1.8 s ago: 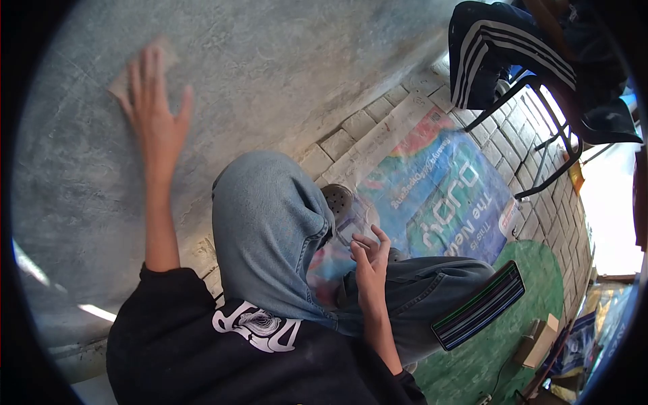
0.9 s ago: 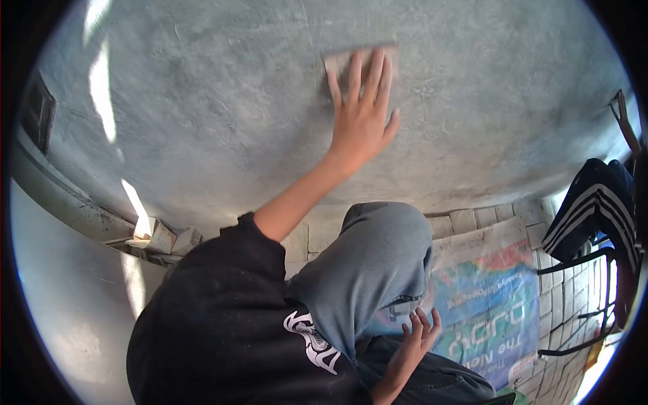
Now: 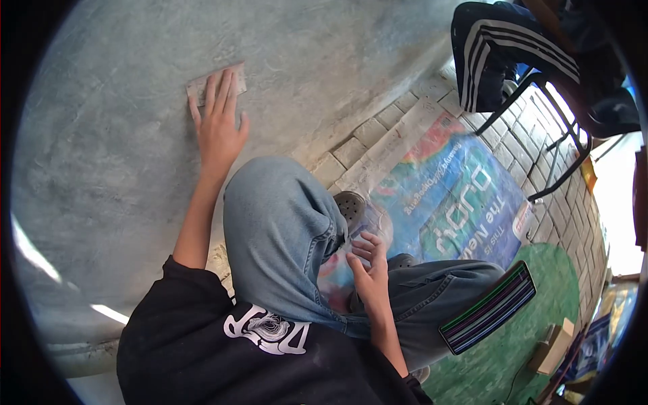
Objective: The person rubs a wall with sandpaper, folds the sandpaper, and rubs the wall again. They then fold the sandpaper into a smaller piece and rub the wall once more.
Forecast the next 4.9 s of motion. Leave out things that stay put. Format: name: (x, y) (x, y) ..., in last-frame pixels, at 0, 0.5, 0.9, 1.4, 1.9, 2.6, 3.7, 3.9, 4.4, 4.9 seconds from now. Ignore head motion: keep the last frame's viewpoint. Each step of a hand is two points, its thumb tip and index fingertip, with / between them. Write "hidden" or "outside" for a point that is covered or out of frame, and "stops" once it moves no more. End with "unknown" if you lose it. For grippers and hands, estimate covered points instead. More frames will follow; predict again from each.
brown sandpaper piece: (217, 86) (225, 77) (255, 80) (415, 234) (420, 258) (396, 265) (397, 273) stops
left hand: (242, 112)/(236, 74) (236, 99)/(244, 74) (258, 90)/(262, 74) (398, 233)/(408, 231) (391, 256)/(397, 250) (365, 264)/(399, 256) (367, 264)/(393, 260) (368, 266)/(396, 263) (371, 271)/(391, 256) (366, 269)/(394, 262)
right hand: (349, 254)/(364, 234) (346, 256)/(357, 237) (342, 258)/(349, 241) (406, 253)/(382, 226) (428, 281)/(390, 229) (387, 292)/(380, 236) (390, 293)/(389, 238) (389, 300)/(390, 238) stops

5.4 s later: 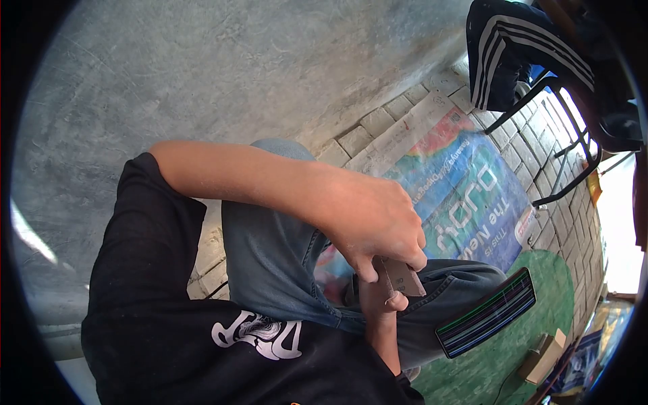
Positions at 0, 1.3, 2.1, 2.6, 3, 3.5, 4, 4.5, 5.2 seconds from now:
brown sandpaper piece: (399, 277) (410, 247) (169, 31) (134, 58) (128, 49) (129, 43) (121, 51) stops
left hand: (364, 269)/(396, 262) (376, 241)/(405, 232) (171, 37)/(165, 14) (140, 56)/(132, 45) (135, 53)/(128, 45) (143, 51)/(134, 38) (178, 51)/(145, 25) (180, 48)/(147, 19) (179, 47)/(148, 20)
right hand: (389, 296)/(393, 228) (498, 339)/(543, 335) (497, 327)/(509, 317) (503, 334)/(535, 326) (489, 342)/(529, 324) (471, 345)/(527, 321) (488, 339)/(528, 320) (486, 332)/(525, 330) (459, 322)/(528, 325)

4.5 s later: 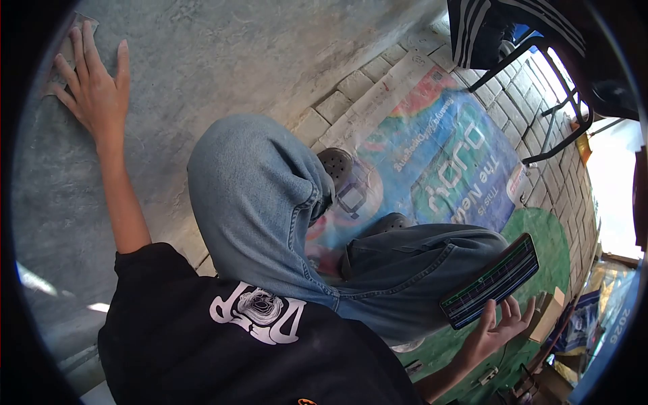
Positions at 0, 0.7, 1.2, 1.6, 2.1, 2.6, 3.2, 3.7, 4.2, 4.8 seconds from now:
brown sandpaper piece: (71, 55) (72, 56) (70, 52) (70, 49) (67, 50) (66, 53) hidden (56, 100) (112, 39) (218, 101)
black smartphone: (490, 281) (500, 278) (500, 299) (431, 320) hidden hidden hidden hidden hidden hidden
left hand: (130, 38)/(93, 19) (130, 38)/(94, 20) (132, 37)/(95, 15) (133, 36)/(99, 8) (124, 41)/(94, 12) (109, 47)/(94, 16) unknown
right hand: (491, 300)/(530, 296) (462, 290)/(534, 292) (482, 320)/(528, 308) (418, 315)/(446, 321) (357, 331)/(379, 335) (367, 328)/(385, 329) (615, 192)/(627, 170) unknown

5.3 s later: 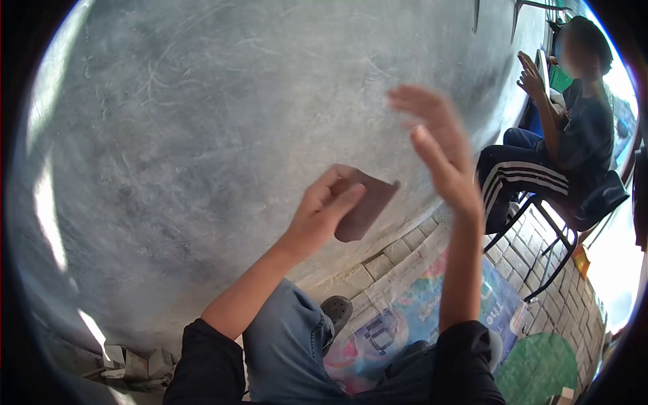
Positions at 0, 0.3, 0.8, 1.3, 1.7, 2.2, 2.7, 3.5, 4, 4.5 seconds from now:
brown sandpaper piece: (362, 205) (384, 183) (399, 88) (395, 107) (397, 121) (405, 115) (381, 116) (394, 114) (392, 119) (391, 122)
left hand: (366, 193)/(369, 185) (375, 161)/(376, 160) (439, 239)/(432, 228) (408, 280)/(405, 278) (410, 288)/(407, 287) (415, 295)/(412, 297) (423, 299)/(420, 303) (429, 294)/(425, 297) (421, 292)/(419, 295) (412, 292)/(408, 293)
right hand: (417, 130)/(404, 95) (410, 183)/(377, 160) (381, 101)/(378, 79) (389, 125)/(385, 103) (365, 134)/(390, 108) (370, 129)/(399, 105) (356, 142)/(381, 108) (363, 134)/(392, 104) (362, 130)/(393, 106) (358, 138)/(393, 112)

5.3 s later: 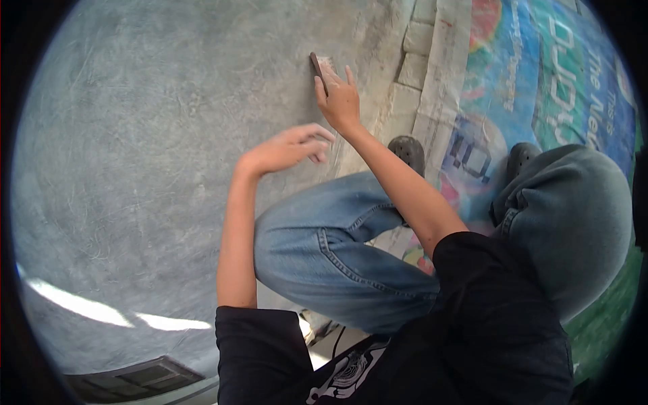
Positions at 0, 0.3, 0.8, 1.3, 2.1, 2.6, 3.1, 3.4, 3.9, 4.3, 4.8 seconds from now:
brown sandpaper piece: (323, 73) (339, 110) (326, 117) (314, 124) (322, 119) (316, 121) (312, 128) (293, 129) (277, 127) (304, 149) (322, 144)
left hand: (326, 152)/(335, 146) (285, 139)/(289, 134) (301, 149)/(303, 142) (304, 136)/(312, 131) (292, 107)/(300, 96) (289, 94)/(295, 81) (274, 81)/(279, 68) (273, 83)/(277, 72) (264, 77)/(267, 66) (281, 76)/(286, 67) (290, 84)/(295, 75)
right hand: (319, 80)/(321, 65) (335, 114)/(339, 107) (315, 128)/(321, 106) (300, 148)/(309, 113) (303, 143)/(324, 107) (304, 139)/(322, 106) (298, 152)/(303, 123) (290, 158)/(285, 124) (281, 156)/(270, 127) (284, 175)/(305, 136) (299, 155)/(314, 147)

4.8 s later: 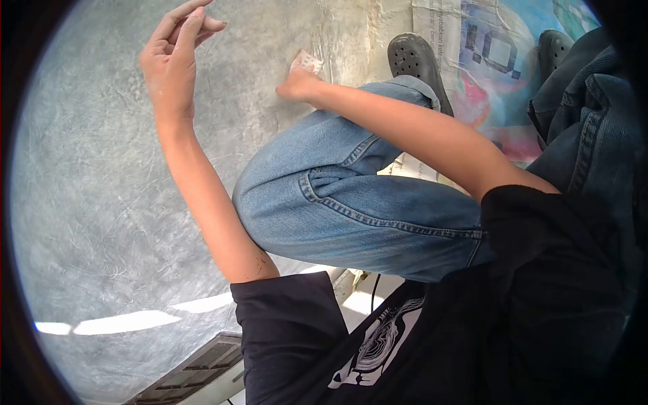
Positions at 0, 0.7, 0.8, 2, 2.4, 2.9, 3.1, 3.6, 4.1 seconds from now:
brown sandpaper piece: (306, 67) (321, 51) (311, 59) (328, 49) (328, 38) (314, 52) (297, 50) (307, 63) (334, 48)
left hand: (201, 12)/(209, 0) (212, 6)/outside (213, 12)/outside (198, 38)/(205, 21) (197, 88)/(196, 49) (217, 83)/(220, 49) (242, 64)/(250, 35) (268, 41)/(275, 19) (280, 43)/(281, 28)
right hand: (282, 87)/(299, 73) (284, 74)/(318, 42) (284, 81)/(314, 44) (309, 67)/(318, 65) (306, 49)/(323, 39) (299, 69)/(297, 52) (289, 66)/(284, 60) (284, 49)/(283, 50) (323, 43)/(325, 41)

